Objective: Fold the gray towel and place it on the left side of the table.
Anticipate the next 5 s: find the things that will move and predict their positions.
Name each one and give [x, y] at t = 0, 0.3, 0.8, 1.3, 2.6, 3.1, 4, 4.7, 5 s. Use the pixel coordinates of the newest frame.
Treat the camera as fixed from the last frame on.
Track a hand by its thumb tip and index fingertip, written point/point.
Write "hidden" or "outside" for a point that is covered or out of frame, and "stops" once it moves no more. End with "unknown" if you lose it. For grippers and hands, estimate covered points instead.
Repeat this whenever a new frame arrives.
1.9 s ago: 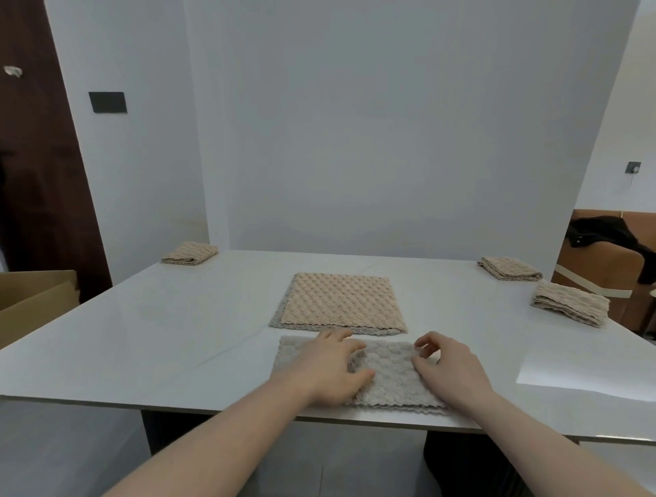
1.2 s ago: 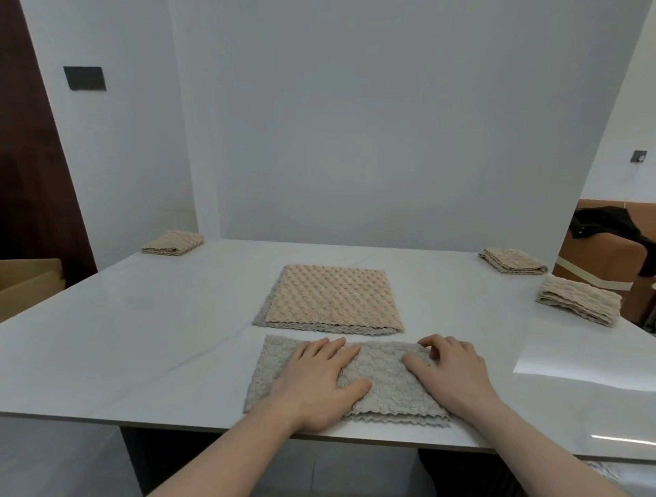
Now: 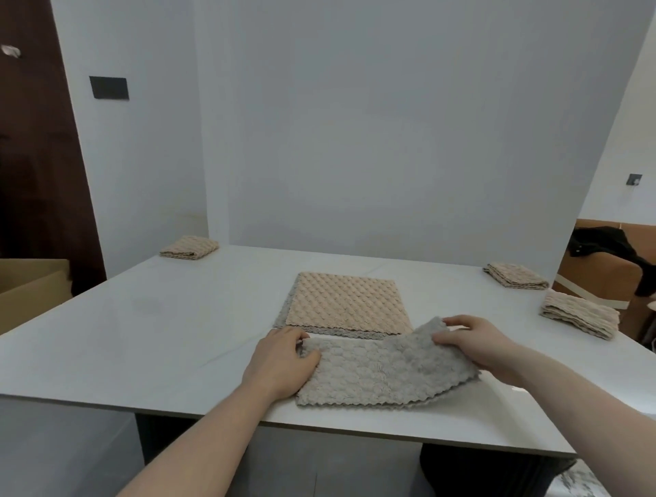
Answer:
gray textured towel: [371, 371] [369, 367] [340, 378] [341, 365] [342, 375] [353, 307] [136, 267] [66, 245] [43, 249]
left hand: [317, 348]/[312, 340] [310, 345]/[308, 335] [308, 332]/[312, 346] [316, 347]/[313, 352] [321, 350]/[309, 348] [326, 272]/[321, 276] [87, 243]/[95, 232] [17, 229]/[33, 212] [6, 224]/[25, 213]
right hand: [431, 339]/[435, 326] [391, 309]/[393, 298] [327, 335]/[334, 316] [370, 352]/[370, 343] [363, 364]/[371, 342] [385, 279]/[378, 274] [157, 237]/[163, 238] [76, 213]/[87, 211] [43, 224]/[63, 223]

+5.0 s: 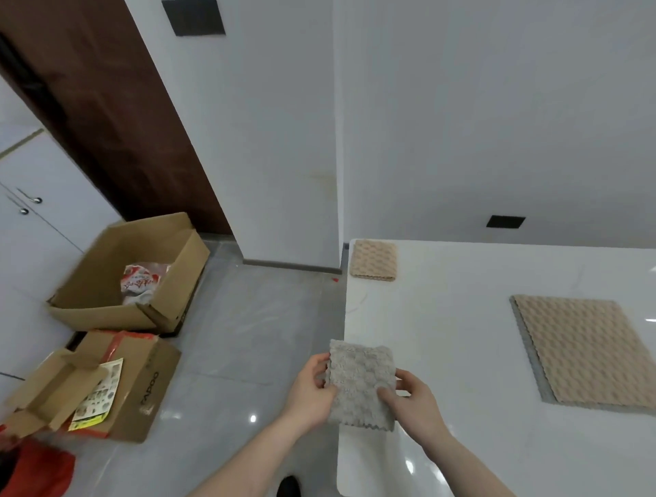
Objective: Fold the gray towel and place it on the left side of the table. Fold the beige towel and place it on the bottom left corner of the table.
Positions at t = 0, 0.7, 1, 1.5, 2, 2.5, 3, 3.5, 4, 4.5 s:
gray textured towel: [362, 384] [364, 348] [370, 327] [371, 322] [366, 321] stops
beige textured towel: [588, 348] [588, 348] [588, 348] [588, 348] [588, 348] [588, 348] [588, 348] [588, 348] [588, 348] [607, 339]
left hand: [340, 383]/[335, 357] [350, 333]/[351, 314] [362, 304]/[361, 293] [344, 308]/[358, 295] [373, 356]/[386, 339] [430, 432]/[444, 414] [538, 444]/[545, 420] [612, 460]/[604, 430] [630, 430]/[606, 398] [635, 369]/[650, 361]
right hand: [382, 389]/[383, 372] [373, 358]/[383, 349] [373, 334]/[384, 329] [382, 334]/[398, 328] [421, 373]/[428, 355] [509, 447]/[511, 419] [617, 457]/[611, 431] outside outside outside

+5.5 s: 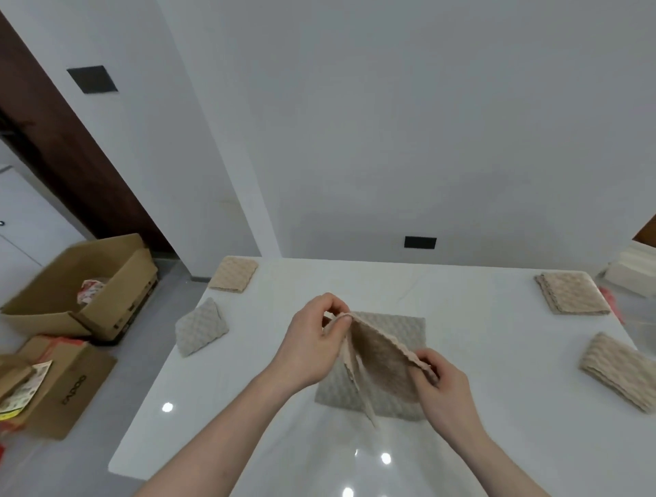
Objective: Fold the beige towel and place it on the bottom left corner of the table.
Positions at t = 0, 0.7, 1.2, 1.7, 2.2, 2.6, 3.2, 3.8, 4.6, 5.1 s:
beige textured towel: [377, 361] [354, 468] [373, 439] [378, 412] [376, 398] [378, 393] [375, 416] [373, 467] [381, 458] [375, 450]
left hand: [346, 314]/[349, 319] [289, 399]/[287, 404] [326, 384]/[329, 384] [343, 359]/[341, 364] [336, 361]/[337, 363] [336, 362]/[337, 367] [324, 380]/[329, 383] [315, 457]/[319, 466] [373, 476]/[372, 438] [380, 477]/[376, 431]
right hand: [414, 369]/[402, 368] [410, 435]/[403, 450] [424, 403]/[423, 418] [420, 375]/[417, 378] [425, 377]/[421, 380] [427, 376]/[423, 384] [432, 399]/[425, 401] [437, 492]/outside [401, 476]/[403, 443] [398, 471]/[403, 434]

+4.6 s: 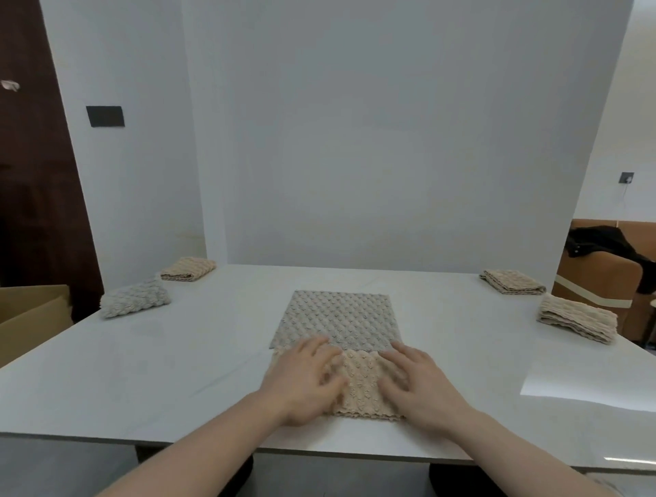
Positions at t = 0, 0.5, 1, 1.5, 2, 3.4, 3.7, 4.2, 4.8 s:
beige textured towel: [354, 384] [345, 382] [345, 382] [347, 386] [354, 381] [318, 375] [321, 378] [321, 376] [323, 373]
left hand: [345, 372]/[342, 346] [354, 388]/[346, 352] [293, 371]/[287, 338] [282, 366]/[282, 344] [280, 378]/[285, 361] [301, 374]/[305, 338] [303, 375]/[310, 354] [299, 365]/[291, 358] [299, 379]/[294, 371]
right hand: [379, 378]/[379, 352] [375, 385]/[378, 353] [404, 359]/[416, 348] [405, 381]/[413, 382] [401, 342]/[405, 346] [337, 375]/[340, 349] [341, 375]/[342, 347] [343, 370]/[360, 341] [343, 379]/[356, 348]

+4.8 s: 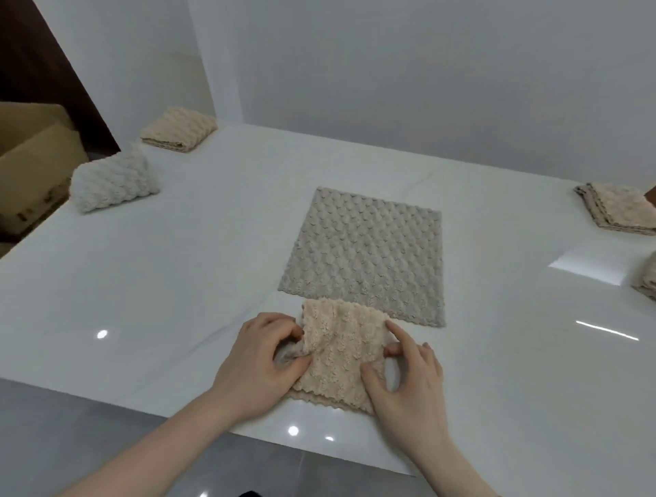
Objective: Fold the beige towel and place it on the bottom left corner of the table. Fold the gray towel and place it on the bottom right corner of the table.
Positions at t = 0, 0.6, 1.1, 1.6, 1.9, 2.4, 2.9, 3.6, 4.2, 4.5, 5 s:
beige textured towel: [339, 354] [296, 373] [138, 309] [46, 283] [33, 269] [16, 267] [36, 284] stops
left hand: [310, 358]/[304, 347] [236, 401]/[231, 380] [60, 317]/outside outside outside outside outside/[14, 240] outside/[23, 226] [204, 287]/[238, 263] [220, 282]/[249, 261] [286, 290]/[302, 270]
right hand: [363, 365]/[386, 322] [352, 390]/[345, 349] [173, 305]/[181, 276] [63, 273]/[81, 255] [40, 257]/[56, 245] outside/[27, 270] outside/[58, 291] [45, 272]/[93, 246] [312, 314]/[321, 276] [326, 318]/[334, 278] [425, 335]/[423, 296]

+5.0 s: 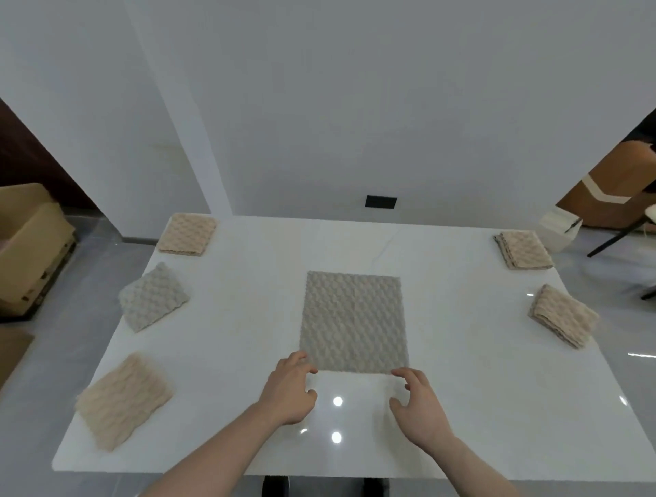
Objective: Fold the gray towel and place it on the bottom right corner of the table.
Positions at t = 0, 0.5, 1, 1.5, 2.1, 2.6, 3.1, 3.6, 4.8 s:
gray textured towel: [354, 321] [354, 321] [357, 338] [361, 373] [361, 378] [362, 380] [363, 390] [365, 411] [358, 402]
left hand: [311, 389]/[316, 367] [332, 393]/[329, 368] [327, 414]/[326, 392] [317, 439]/[324, 416] [323, 430]/[328, 416] [315, 423]/[327, 416] [318, 430]/[322, 423] [315, 449]/[312, 454] [373, 427]/[374, 394]
right hand: [396, 403]/[392, 374] [421, 381]/[410, 353] [410, 396]/[402, 376] [410, 430]/[408, 430] [410, 429]/[406, 423] [410, 423]/[407, 424] [418, 432]/[418, 438] [425, 431]/[430, 447] [399, 377]/[410, 359]

